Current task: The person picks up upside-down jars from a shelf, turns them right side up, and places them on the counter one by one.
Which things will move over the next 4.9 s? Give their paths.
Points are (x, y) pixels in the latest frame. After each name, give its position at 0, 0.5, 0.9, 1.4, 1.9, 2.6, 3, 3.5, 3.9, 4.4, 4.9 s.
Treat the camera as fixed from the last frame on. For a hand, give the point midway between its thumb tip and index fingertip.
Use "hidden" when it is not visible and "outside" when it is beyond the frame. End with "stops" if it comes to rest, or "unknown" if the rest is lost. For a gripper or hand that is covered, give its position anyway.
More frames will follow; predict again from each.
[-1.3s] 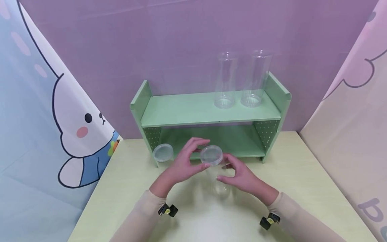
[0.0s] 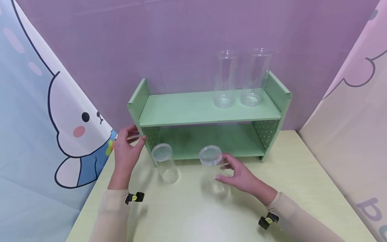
clear plastic jar with lid: (215, 171) (208, 168) (196, 164) (188, 162) stops
right hand: (214, 169) (208, 166) (196, 162) (188, 161) (189, 163) (189, 164) (190, 165) (198, 160) (216, 143) (234, 110) (229, 93)

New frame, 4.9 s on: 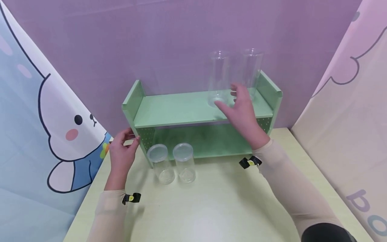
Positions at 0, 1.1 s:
right hand: (222, 92) (220, 81)

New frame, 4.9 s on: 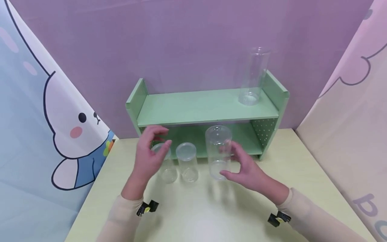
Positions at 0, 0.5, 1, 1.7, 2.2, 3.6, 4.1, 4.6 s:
clear plastic jar with lid: (219, 153) (211, 162) (210, 163) (212, 162) (217, 162) (215, 150) (224, 153) (224, 161)
left hand: (168, 136) (206, 149) (212, 151) (204, 152) (195, 161) (190, 156) (205, 168) (216, 176)
right hand: (221, 158) (214, 166) (213, 168) (221, 166) (225, 164) (239, 145) (238, 137) (230, 143)

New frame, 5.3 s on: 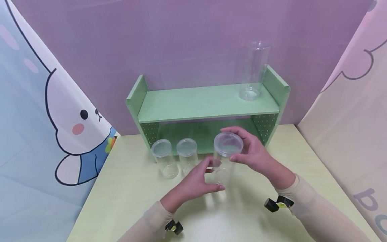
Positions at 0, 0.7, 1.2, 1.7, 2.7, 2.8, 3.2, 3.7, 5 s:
clear plastic jar with lid: (225, 160) (228, 160) (229, 161) (229, 161) (214, 158) stops
left hand: (221, 173) (175, 145) (141, 131) (139, 127) stops
right hand: (223, 144) (226, 147) (227, 148) (227, 149) (210, 148) (210, 147) (209, 147) (209, 147) (225, 134)

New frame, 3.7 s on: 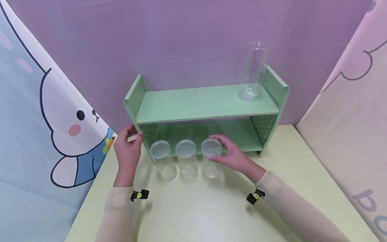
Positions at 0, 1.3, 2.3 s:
right hand: (208, 148) (224, 135) (252, 75)

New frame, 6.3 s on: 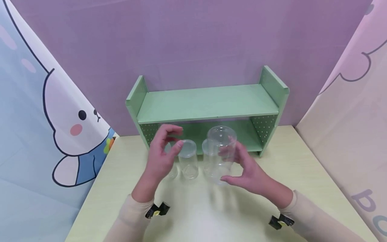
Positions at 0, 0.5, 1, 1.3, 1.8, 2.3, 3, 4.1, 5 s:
clear plastic jar with lid: (220, 155) (213, 164) (211, 166) (211, 166) (216, 165) (218, 163) (213, 155) (225, 165) (231, 166)
left hand: (181, 135) (208, 146) (209, 150) (201, 151) (194, 163) (192, 164) (186, 159) (215, 180) (205, 178)
right hand: (223, 160) (215, 168) (214, 170) (220, 169) (224, 167) (227, 164) (236, 153) (228, 149) (234, 150)

